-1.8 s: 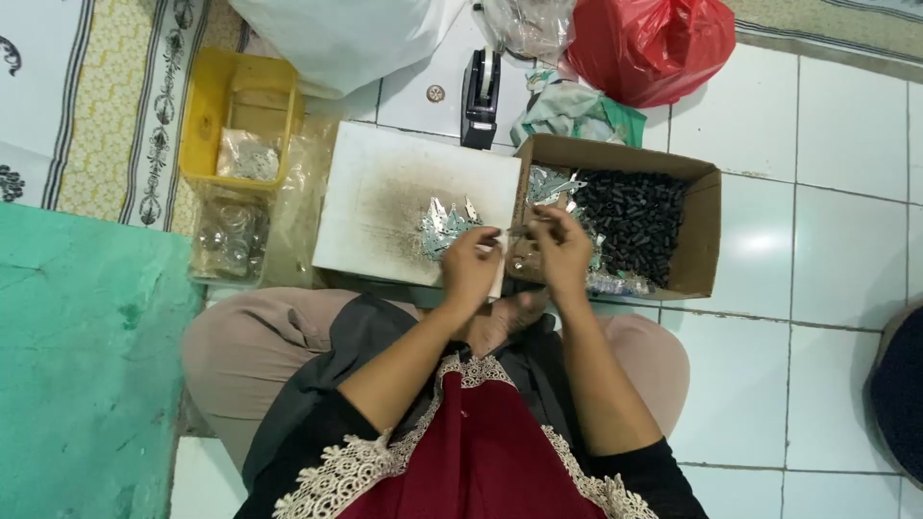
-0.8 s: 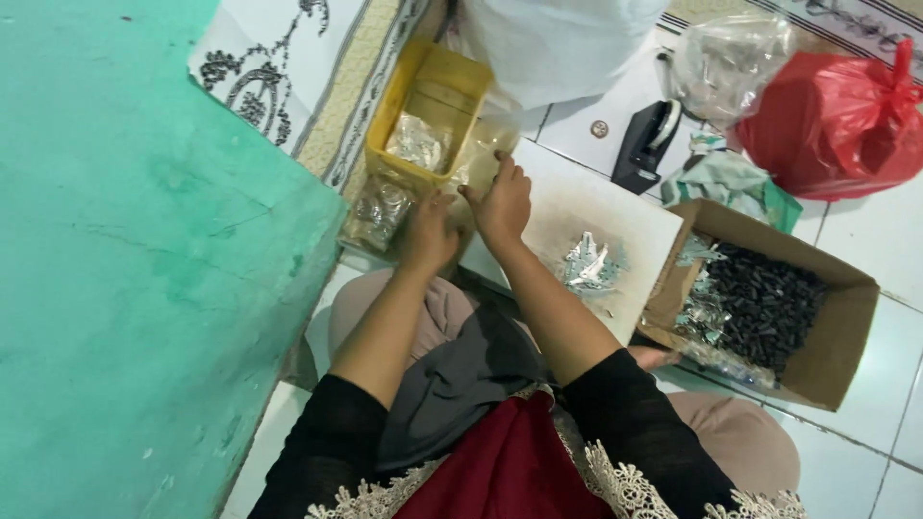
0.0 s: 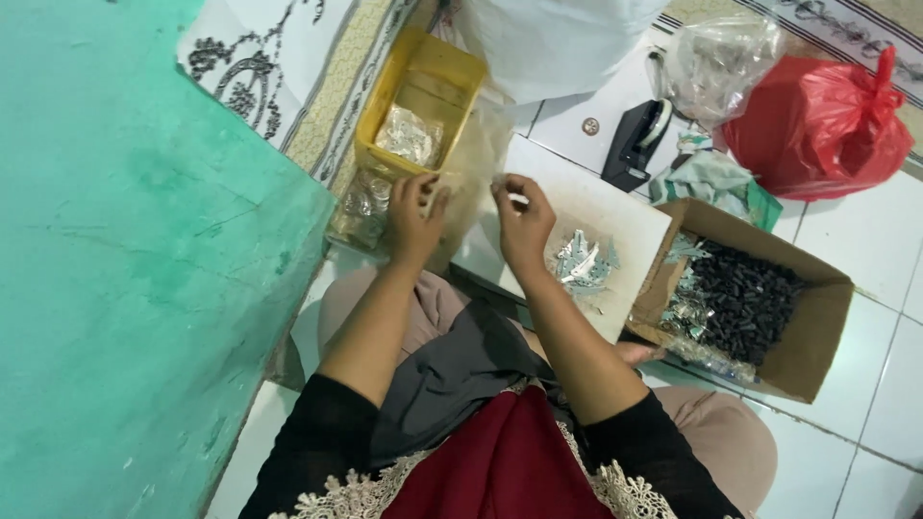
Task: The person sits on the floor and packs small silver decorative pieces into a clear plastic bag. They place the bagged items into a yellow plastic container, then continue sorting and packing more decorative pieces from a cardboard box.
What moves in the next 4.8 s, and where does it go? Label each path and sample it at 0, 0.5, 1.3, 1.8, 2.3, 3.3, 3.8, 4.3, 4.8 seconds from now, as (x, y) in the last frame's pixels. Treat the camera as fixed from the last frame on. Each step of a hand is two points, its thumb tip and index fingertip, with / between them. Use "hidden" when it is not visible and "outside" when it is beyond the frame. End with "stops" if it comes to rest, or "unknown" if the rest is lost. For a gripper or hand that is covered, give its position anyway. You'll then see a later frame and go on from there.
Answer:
small clear plastic bag: (469, 180) (496, 272) (570, 328) (573, 367) (558, 337) (558, 337) (553, 326) (542, 285) (557, 287)
left hand: (448, 189)/(434, 180) (499, 264)/(485, 265) (542, 330)/(541, 317) (603, 397)/(605, 370) (541, 336)/(546, 305) (546, 349)/(561, 345) (530, 320)/(543, 323) (534, 283)/(538, 274) (543, 288)/(550, 277)
right hand: (497, 187)/(502, 181) (517, 292)/(515, 285) (590, 347)/(595, 350) (578, 337)/(606, 301) (553, 363)/(568, 306) (560, 337)/(581, 301) (548, 339)/(561, 299) (595, 302)/(597, 287) (590, 293)/(586, 278)

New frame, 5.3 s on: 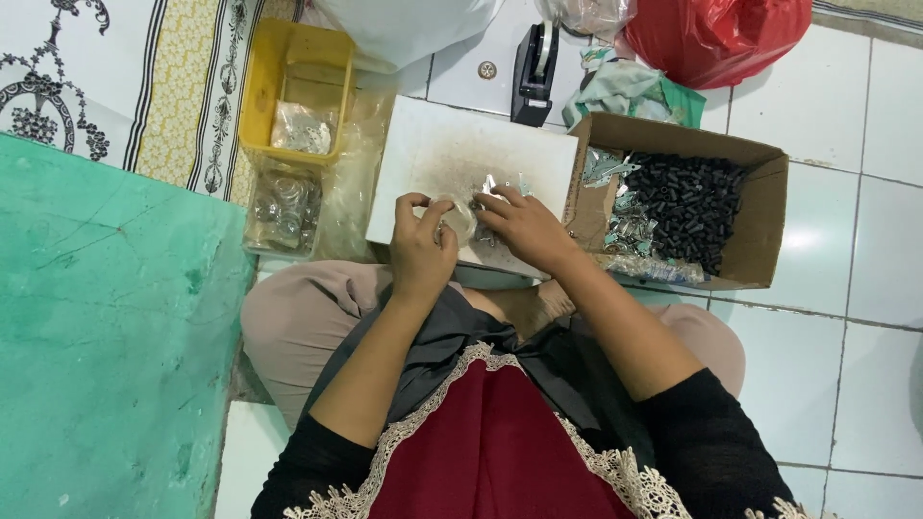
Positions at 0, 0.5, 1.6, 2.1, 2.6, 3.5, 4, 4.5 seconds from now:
bunch of silver decorative pieces: (490, 209) (484, 219) (475, 189) (500, 184) (500, 184) (488, 195) (488, 197) (482, 202)
left hand: (436, 229)/(448, 209) (443, 232)/(449, 213) (453, 219)/(448, 198) (453, 228)/(449, 197) (455, 228)/(450, 192) (431, 227)/(426, 191) (438, 230)/(433, 195) (444, 227)/(437, 190)
right hand: (496, 226)/(478, 218) (489, 210)/(479, 210) (467, 185)/(476, 170) (457, 211)/(460, 199) (465, 222)/(459, 202) (482, 213)/(500, 179) (487, 200)/(496, 171) (465, 201)/(468, 161)

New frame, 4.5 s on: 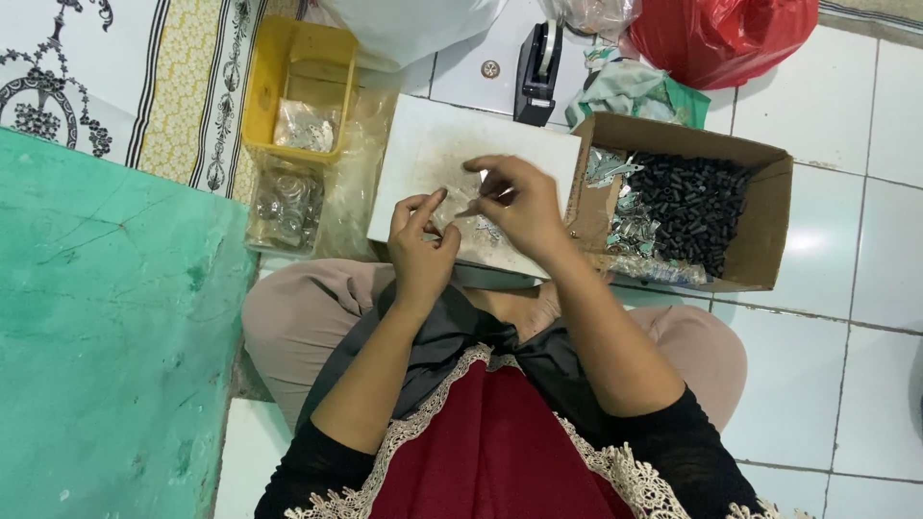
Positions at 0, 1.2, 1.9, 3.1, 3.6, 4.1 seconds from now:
right hand: (467, 204)/(470, 164) (484, 186)/(486, 174) (465, 218)/(452, 198) (508, 211)/(511, 203) (450, 214)/(458, 202) (490, 236)/(490, 207)

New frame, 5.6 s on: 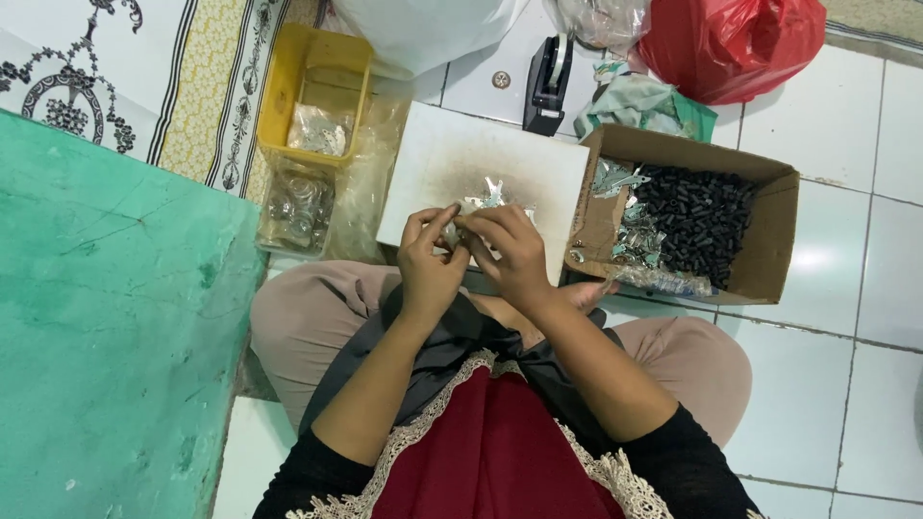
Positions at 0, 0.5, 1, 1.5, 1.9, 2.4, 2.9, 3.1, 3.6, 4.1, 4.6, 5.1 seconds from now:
small clear plastic bag: (456, 231) (464, 227) (461, 230) (457, 228) (461, 225) (487, 239) (493, 242) (492, 242) (482, 239) (468, 224) (454, 222) (455, 222)
bunch of silver decorative pieces: (493, 202) (491, 199) (481, 195) (494, 194) (492, 214) (506, 216) (501, 216) (502, 216) (514, 208) (499, 211) (485, 214) (487, 219)
left hand: (460, 243)/(454, 206) (455, 243)/(450, 206) (451, 241)/(447, 206) (450, 243)/(441, 206) (457, 240)/(451, 203) (474, 250)/(469, 215) (482, 256)/(477, 220) (484, 257)/(480, 218) (474, 252)/(470, 214) (471, 231)/(462, 198) (443, 236)/(432, 198) (446, 236)/(437, 199)
right hand: (465, 228)/(458, 218) (483, 202)/(505, 175) (482, 202)/(486, 169) (487, 182)/(497, 155) (465, 213)/(469, 180) (525, 235)/(541, 202) (519, 233)/(523, 217) (522, 231)/(522, 218) (527, 204)/(531, 199) (481, 228)/(484, 218) (503, 225)/(501, 209) (494, 232)/(494, 217)

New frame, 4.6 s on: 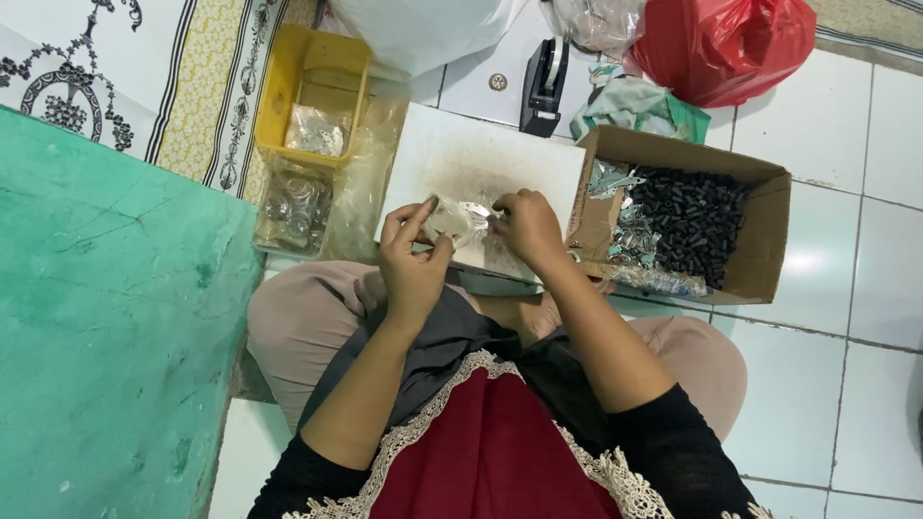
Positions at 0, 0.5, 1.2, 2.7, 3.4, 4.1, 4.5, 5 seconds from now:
small clear plastic bag: (451, 222) (453, 223) (455, 226) (399, 219) (421, 230) (410, 224) stops
left hand: (441, 236)/(430, 199) (444, 236)/(435, 199) (445, 240)/(434, 203) (392, 232)/(371, 194) (423, 238)/(408, 199) (403, 239)/(389, 201) stops
right hand: (500, 226)/(497, 211) (491, 233)/(490, 218) (492, 234)/(491, 223) (477, 282)/(477, 267) (419, 219)/(423, 207) (437, 199)/(437, 175) (434, 192)/(436, 166) (432, 201)/(430, 174)

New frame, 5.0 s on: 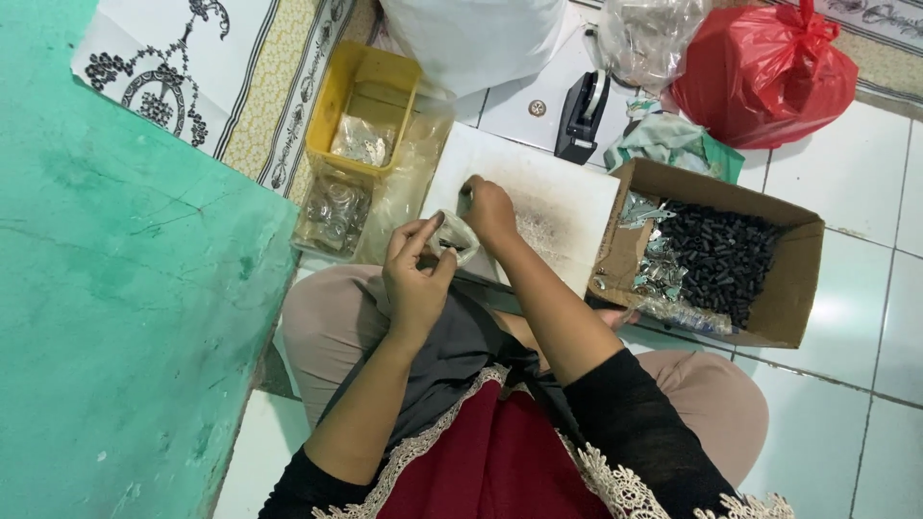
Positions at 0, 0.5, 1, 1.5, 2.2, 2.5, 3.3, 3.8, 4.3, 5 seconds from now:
small clear plastic bag: (453, 238) (479, 235) (547, 246) (596, 254) (564, 227) (552, 223) (538, 222) (538, 226) (535, 235) (542, 239)
bunch of silver decorative pieces: hidden hidden hidden hidden (553, 261) (538, 252) (532, 247) (534, 244) (534, 241) (540, 247)
left hand: (447, 253)/(438, 214) (471, 246)/(464, 208) (521, 244)/(523, 216) (567, 243)/(588, 215) (575, 240)/(555, 186) (557, 191)/(554, 183) (521, 177)/(536, 176) (540, 190)/(538, 154) (519, 227)/(541, 205) (531, 241)/(533, 212)
right hand: (466, 216)/(466, 190) (479, 226)/(476, 213) (570, 237)/(571, 220) (639, 256)/(633, 255) (606, 200)/(623, 159) (577, 185)/(592, 169) (570, 176)/(585, 156) (549, 193)/(562, 176) (549, 234)/(544, 200) (542, 214)/(541, 208)

